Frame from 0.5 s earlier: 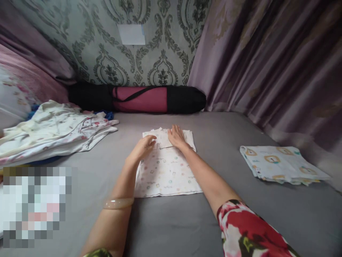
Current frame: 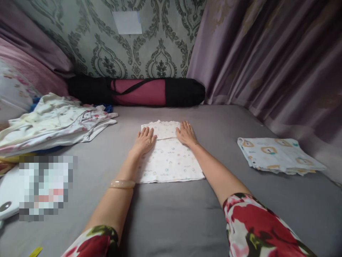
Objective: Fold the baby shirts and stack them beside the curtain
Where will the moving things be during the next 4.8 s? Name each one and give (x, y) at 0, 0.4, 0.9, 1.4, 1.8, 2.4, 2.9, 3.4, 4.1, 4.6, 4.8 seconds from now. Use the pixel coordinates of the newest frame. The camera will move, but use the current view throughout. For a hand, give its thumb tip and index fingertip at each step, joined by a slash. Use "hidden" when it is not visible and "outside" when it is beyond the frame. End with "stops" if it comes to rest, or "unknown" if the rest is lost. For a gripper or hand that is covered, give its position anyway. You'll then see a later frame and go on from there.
pale pink dotted baby shirt: (167, 151) (168, 151) (168, 152) (168, 155) (168, 155) (168, 152) (169, 154) (170, 158) (169, 141) stops
left hand: (155, 136)/(152, 129) (164, 154)/(162, 143) (168, 173)/(167, 157) (146, 186)/(151, 179) (145, 185)/(147, 187) (144, 178)/(149, 175) (130, 178)/(143, 173) (129, 184)/(139, 180) (143, 133)/(145, 135) stops
right hand: (178, 128)/(182, 122) (172, 155)/(170, 144) (172, 177)/(167, 161) (195, 182)/(188, 176) (204, 179)/(196, 182) (202, 171)/(194, 170) (208, 172)/(196, 171) (216, 180)/(202, 181) (193, 130)/(191, 131) stops

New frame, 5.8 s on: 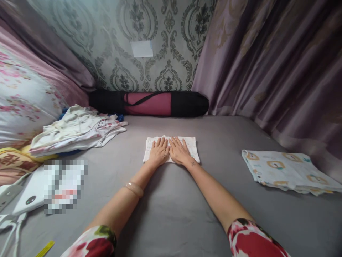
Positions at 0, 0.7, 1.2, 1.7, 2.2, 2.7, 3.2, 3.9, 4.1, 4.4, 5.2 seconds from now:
left hand: (169, 147)/(167, 140) (171, 148)/(170, 141) (172, 149)/(171, 141) (172, 148)/(169, 140) (165, 145)/(160, 138) (159, 145)/(155, 139) (154, 147)/(152, 141) (157, 152)/(157, 144) (158, 153)/(157, 145) (158, 153)/(157, 145) (154, 151)/(156, 144)

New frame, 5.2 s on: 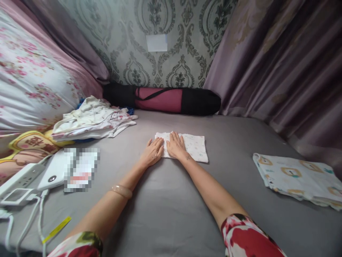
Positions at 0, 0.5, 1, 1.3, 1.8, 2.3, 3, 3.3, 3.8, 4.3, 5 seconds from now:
pale pink dotted baby shirt: (181, 147) (182, 147) (181, 147) (181, 147) (181, 147) (179, 147) (179, 147) (180, 147) (185, 135) (181, 141) (181, 143)
left hand: (162, 147)/(164, 140) (156, 143)/(158, 136) (149, 140)/(150, 134) (148, 139)/(150, 134) (150, 138)/(151, 135) (163, 136)/(162, 133) (164, 137)/(163, 137) (165, 136)/(164, 134) (164, 125)/(163, 128) (156, 141)/(161, 141) (157, 143)/(163, 141)
right hand: (168, 141)/(171, 134) (163, 141)/(167, 134) (157, 142)/(160, 134) (154, 141)/(157, 134) (156, 140)/(157, 134) (198, 138)/(196, 136) (199, 139)/(199, 137) (200, 139)/(197, 136) (210, 130)/(207, 127) (205, 147)/(198, 146) (199, 147)/(196, 149)

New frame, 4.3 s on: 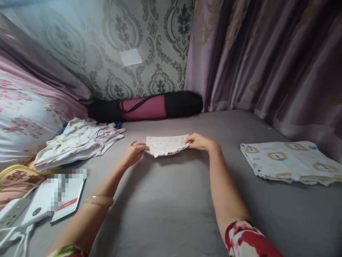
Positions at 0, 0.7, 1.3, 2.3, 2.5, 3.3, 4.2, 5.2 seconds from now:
left hand: (143, 150)/(149, 149) (143, 152)/(150, 148) (165, 146)/(165, 140) (152, 151)/(152, 144) (151, 151)/(151, 144) (150, 150)/(151, 145) (143, 149)/(146, 143) (138, 146)/(141, 142)
right hand: (191, 147)/(184, 147) (185, 148)/(183, 151) (167, 146)/(166, 138) (172, 145)/(175, 138) (173, 144)/(176, 137) (167, 142)/(170, 135) (156, 146)/(160, 139) (144, 143)/(148, 137)

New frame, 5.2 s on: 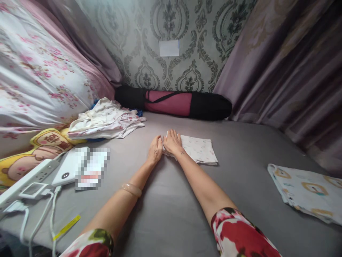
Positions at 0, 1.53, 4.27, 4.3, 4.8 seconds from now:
pale pink dotted baby shirt: (190, 149) (191, 149) (316, 184) (324, 186) outside
left hand: (160, 139)/(162, 136) (172, 147)/(174, 141) (279, 157)/(283, 154) (283, 158)/(287, 155) (313, 181)/(305, 167)
right hand: (165, 138)/(169, 132) (178, 141)/(180, 135) outside outside outside

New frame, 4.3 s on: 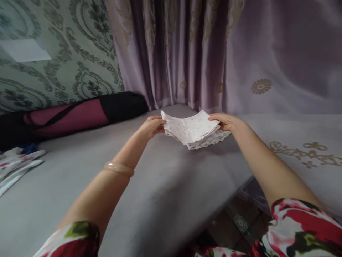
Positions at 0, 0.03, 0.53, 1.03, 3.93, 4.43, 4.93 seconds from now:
pale pink dotted baby shirt: (190, 128) (193, 128) (210, 124) (207, 128) hidden hidden hidden
cream printed baby shirt: (12, 163) (12, 163) (12, 163) hidden outside outside outside
left hand: (166, 123)/(168, 120) (169, 123)/(171, 120) (190, 128)/(188, 121) (191, 134)/(185, 130) outside outside outside
right hand: (210, 121)/(207, 118) (210, 121)/(207, 118) (222, 118)/(221, 114) (221, 125)/(220, 122) unknown

